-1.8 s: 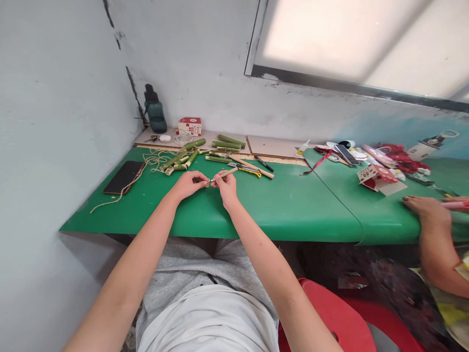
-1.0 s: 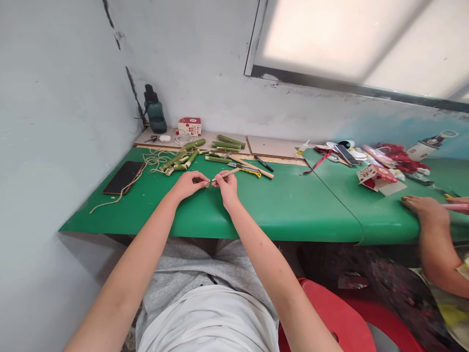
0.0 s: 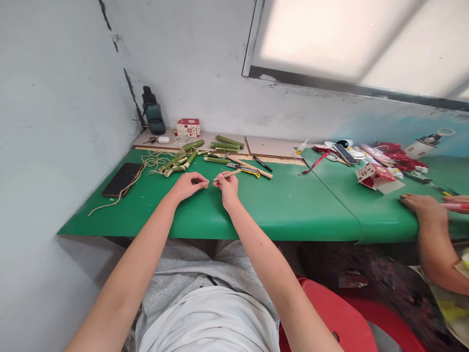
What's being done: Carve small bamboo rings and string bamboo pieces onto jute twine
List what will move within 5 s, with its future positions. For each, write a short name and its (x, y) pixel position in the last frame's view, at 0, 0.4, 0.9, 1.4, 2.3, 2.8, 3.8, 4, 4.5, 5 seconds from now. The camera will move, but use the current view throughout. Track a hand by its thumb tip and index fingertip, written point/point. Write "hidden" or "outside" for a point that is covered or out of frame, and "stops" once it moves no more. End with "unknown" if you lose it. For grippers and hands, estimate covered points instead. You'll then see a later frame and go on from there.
left hand: (207, 184)/(207, 184) (208, 184)/(208, 183) (197, 179)/(201, 179) (197, 179)/(197, 181) (203, 178)/(202, 177) (208, 181)/(206, 182) (207, 181)/(206, 182) (207, 181)/(205, 182) (206, 180)/(205, 181) (206, 178)/(204, 176)

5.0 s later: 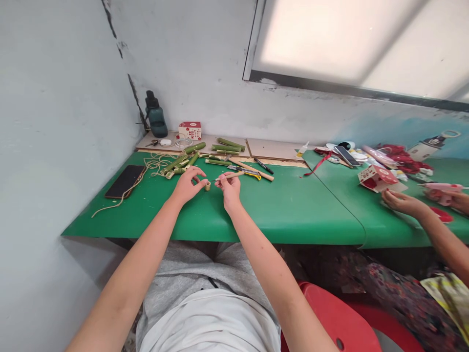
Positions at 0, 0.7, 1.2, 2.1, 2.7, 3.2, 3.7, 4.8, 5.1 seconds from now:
wooden-handled carving knife: (230, 176) (235, 176) (231, 178) (226, 177) stops
right hand: (220, 173)/(225, 175) (226, 172)/(230, 175) (221, 175)/(226, 176) (216, 177)/(220, 178) stops

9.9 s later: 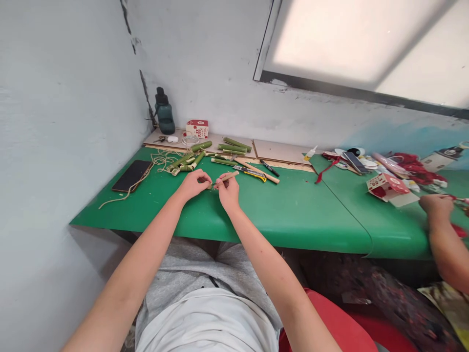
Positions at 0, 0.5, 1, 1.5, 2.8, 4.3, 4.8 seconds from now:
wooden-handled carving knife: (226, 178) (225, 177) (225, 177) (226, 178) (221, 177) (217, 179) (217, 179)
right hand: (218, 179)/(221, 178) (217, 179)/(220, 178) (218, 178)/(220, 178) (216, 179)/(218, 178) (215, 179)/(218, 179) (210, 182)/(212, 186) (212, 181)/(213, 186)

